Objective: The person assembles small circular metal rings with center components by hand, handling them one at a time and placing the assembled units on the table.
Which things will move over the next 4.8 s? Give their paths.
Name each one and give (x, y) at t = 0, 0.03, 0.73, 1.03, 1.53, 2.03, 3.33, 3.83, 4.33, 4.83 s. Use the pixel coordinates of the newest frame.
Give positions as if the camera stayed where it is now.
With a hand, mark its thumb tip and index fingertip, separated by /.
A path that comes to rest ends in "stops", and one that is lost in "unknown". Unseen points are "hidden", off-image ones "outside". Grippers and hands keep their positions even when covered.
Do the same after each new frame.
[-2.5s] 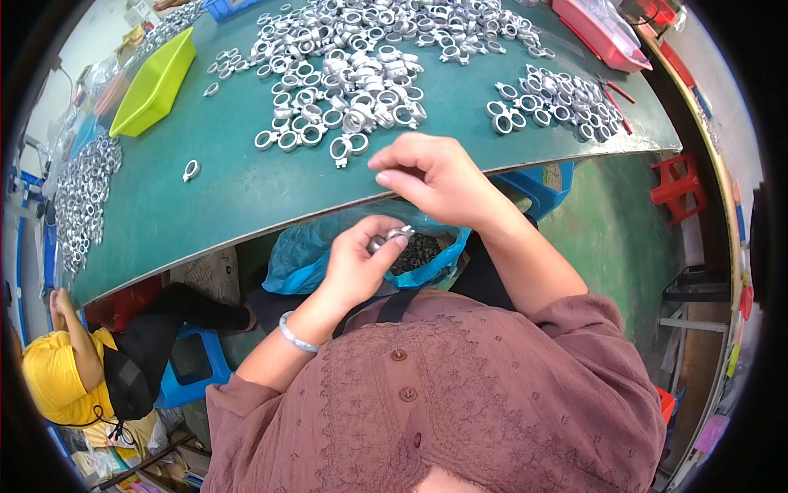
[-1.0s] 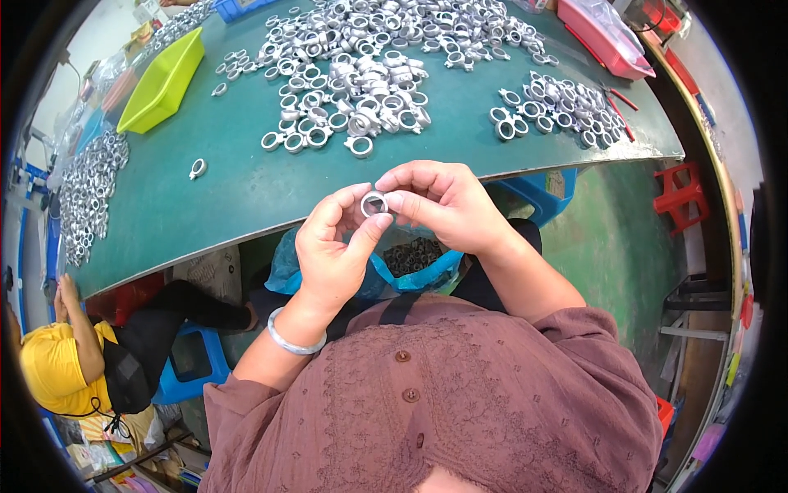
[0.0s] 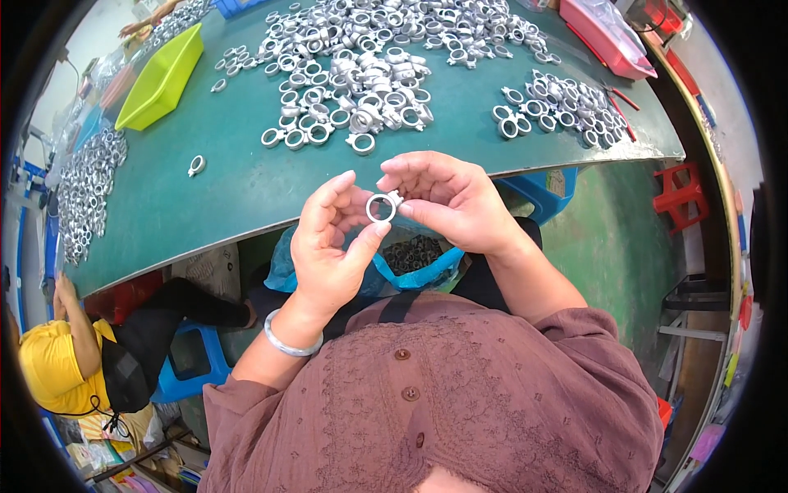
silver metal ring: (382, 207) (381, 207) (352, 202) (353, 198) (375, 196) (398, 194) (486, 177) (505, 155) (510, 133) (509, 131)
silver metal ring: (363, 143) (363, 143) (366, 148) (382, 173) (413, 179) (454, 184) (534, 174) (554, 169) (568, 175) (488, 187)
left hand: (381, 226)/(352, 173) (381, 226)/(351, 173) (357, 220)/(346, 182) (362, 214)/(347, 185) (379, 218)/(360, 193) (387, 204)/(391, 176) (487, 191)/(480, 164) (498, 165)/(503, 144) (515, 139)/(526, 115) (455, 197)/(470, 203)
right hand: (407, 204)/(388, 167) (408, 202)/(388, 167) (382, 159)/(374, 149) (395, 176)/(390, 174) (431, 173)/(416, 167) (421, 186)/(408, 172) (507, 170)/(494, 162) (544, 167)/(532, 151) (563, 177)/(551, 147) (484, 203)/(473, 143)

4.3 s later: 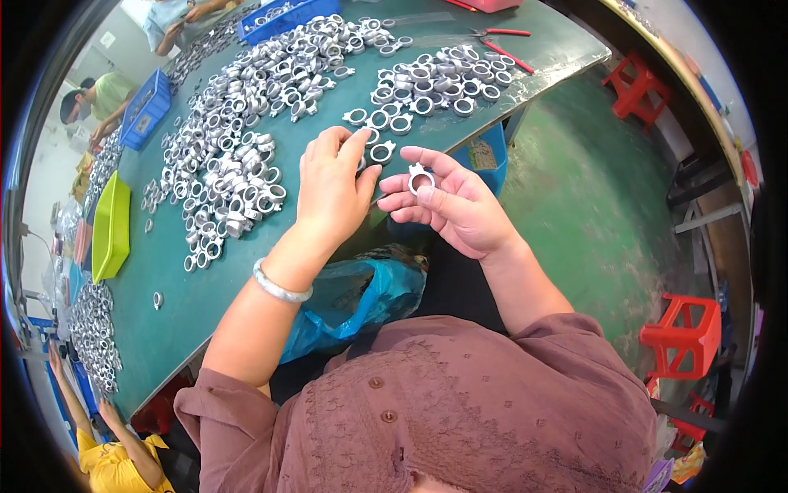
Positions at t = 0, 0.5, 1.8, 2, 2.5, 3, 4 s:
silver metal ring: (421, 181) (329, 248) (277, 300) (277, 304) (277, 305) (279, 306) hidden
silver metal ring: (276, 194) (276, 194) (276, 194) (276, 194) (276, 194) (276, 194) (259, 265)
left hand: (370, 164)/(368, 135) (312, 267)/(333, 262) (261, 304)/(274, 283) (261, 309)/(282, 285) (253, 299)/(284, 298) (298, 312)/(259, 281) (262, 292)/(263, 259)
right hand: (423, 183)/(405, 153) (330, 265)/(307, 209) (287, 314)/(262, 294) (289, 316)/(264, 294) (294, 320)/(266, 289) (286, 225)/(272, 212) (279, 269)/(273, 264)

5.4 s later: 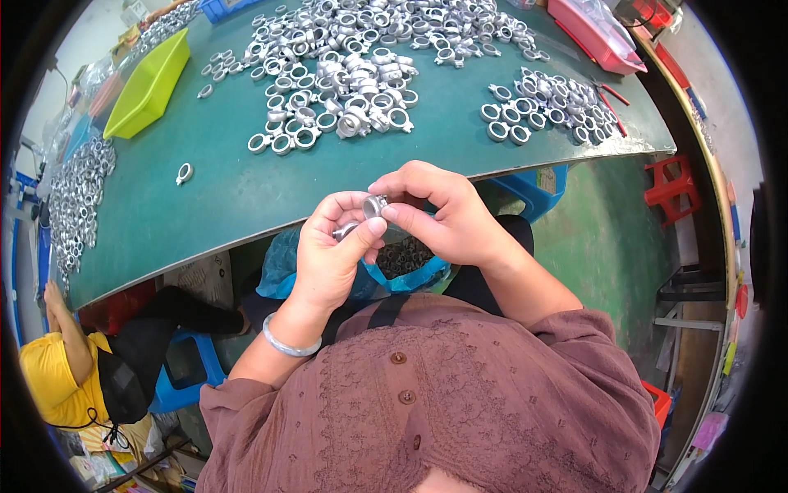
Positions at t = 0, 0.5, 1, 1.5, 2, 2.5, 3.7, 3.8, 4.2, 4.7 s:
silver metal ring: (346, 230) (361, 238) (345, 230) (344, 233) (354, 238) (344, 229) (348, 235) (348, 236) (357, 244) (358, 247)
silver metal ring: (374, 206) (384, 207) (378, 210) (379, 213) (364, 223) (349, 224) (353, 232) (354, 232) (359, 238) (362, 242)
silver metal ring: (398, 118) (398, 118) (398, 118) (398, 118) (399, 118) (394, 163) (378, 209) stops
left hand: (378, 220)/(372, 200) (366, 213)/(370, 198) (384, 225)/(360, 192) (384, 230)/(359, 180) (338, 208)/(372, 199) (376, 214)/(363, 173) (386, 227)/(369, 190) (390, 227)/(372, 190) (350, 196)/(379, 199) (361, 204)/(377, 205)
right hand: (391, 208)/(380, 190) (401, 199)/(386, 185) (403, 212)/(387, 193) (402, 212)/(388, 188) (412, 127)/(406, 115) (403, 166)/(396, 171) (398, 201)/(387, 190) (400, 198)/(390, 190) (402, 201)/(392, 190) (402, 205)/(390, 194)

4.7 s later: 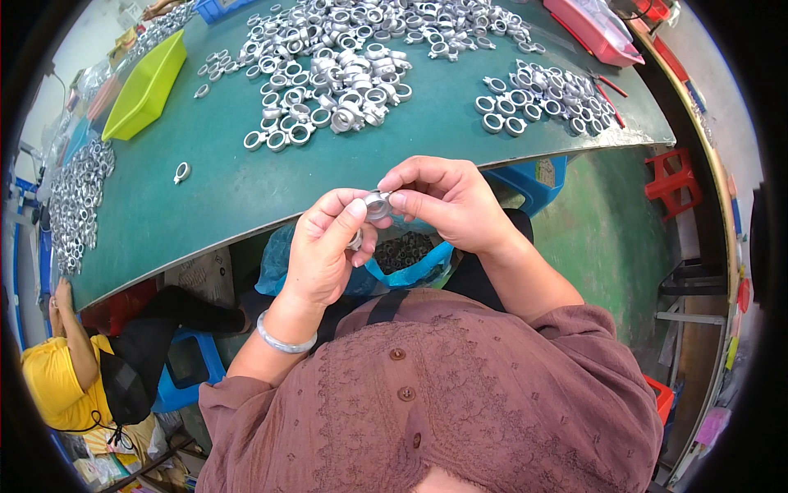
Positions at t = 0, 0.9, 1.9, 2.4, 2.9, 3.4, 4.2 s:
silver metal ring: (376, 206) (379, 204) (401, 242) hidden hidden hidden hidden
silver metal ring: (374, 115) (374, 115) (374, 115) (372, 139) (365, 193) (366, 192) (369, 208)
left hand: (355, 198)/(372, 199) (358, 204)/(377, 201) (402, 254)/(405, 229) (365, 207)/(362, 177) (346, 193)/(366, 175) (353, 208)/(352, 178) (377, 225)/(346, 171)
right hand: (396, 198)/(384, 187) (397, 185)/(378, 175) (393, 140)/(388, 124) (385, 145)/(383, 134) (382, 203)/(377, 178) (386, 201)/(382, 182) (393, 206)/(380, 184)

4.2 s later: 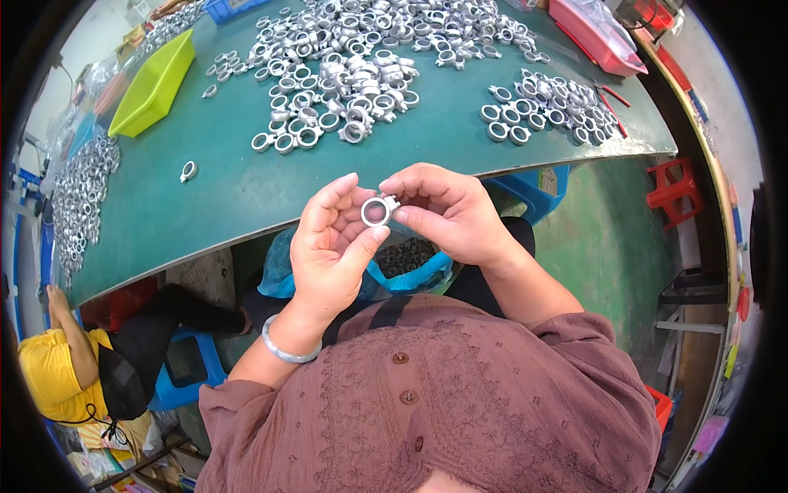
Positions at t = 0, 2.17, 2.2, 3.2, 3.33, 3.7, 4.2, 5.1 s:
silver metal ring: (376, 212) hidden hidden (356, 252) (351, 249) (350, 252) (351, 251) (361, 265)
silver metal ring: (353, 132) (364, 201) (365, 201) (372, 211) (369, 208) (371, 205) (368, 205) (482, 141)
left hand: (382, 229)/(354, 176) (376, 218)/(367, 184) (377, 218)/(366, 184) (353, 207)/(369, 204) (339, 201)/(368, 202) (331, 198)/(370, 204) (339, 202)/(369, 204) (368, 229)/(380, 228)
right hand: (398, 211)/(387, 189) (382, 208)/(372, 189) (382, 208)/(373, 188) (391, 208)/(382, 197) (393, 205)/(384, 194) (393, 202)/(382, 190) (394, 205)/(385, 193) (490, 131)/(476, 122)

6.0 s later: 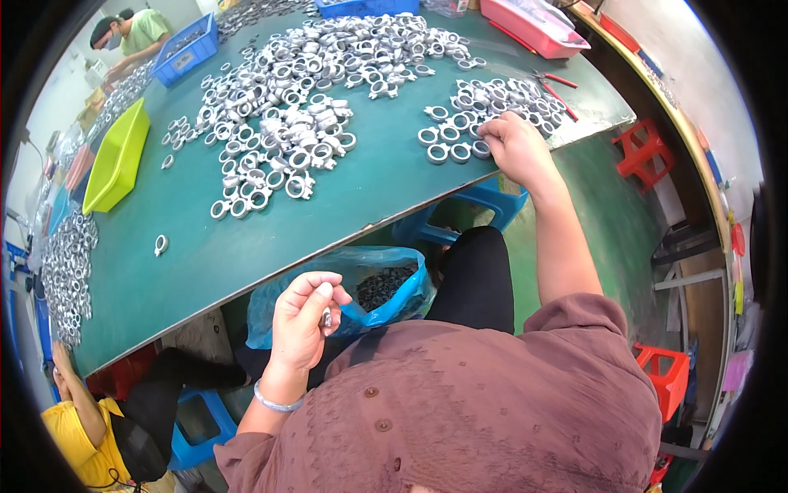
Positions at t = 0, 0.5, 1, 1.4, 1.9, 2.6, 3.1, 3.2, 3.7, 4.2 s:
silver metal ring: (325, 318) (327, 315) (317, 290) (310, 292) (312, 298) (317, 301) (317, 304) (318, 306) (323, 307) (308, 298)
silver metal ring: (321, 153) (323, 153) (301, 231) (310, 250) (321, 259) (321, 260) (322, 265) (325, 269) stops
left hand: (325, 284)/(337, 280) (327, 282)/(337, 275) (305, 252)/(306, 222) (293, 251)/(316, 241) (300, 257)/(322, 257) (308, 264)/(320, 258) (306, 265)/(323, 257) (307, 265)/(326, 258) (318, 269)/(329, 271) (338, 281)/(316, 255)
right hand: (490, 136)/(484, 131) (334, 163)/(329, 151) (318, 241)/(319, 228) (335, 255)/(329, 241) (339, 246)/(326, 243) (342, 258)/(323, 246) (343, 260)/(332, 252) (343, 257)/(331, 251) (346, 250)/(333, 252) (347, 264)/(333, 254)

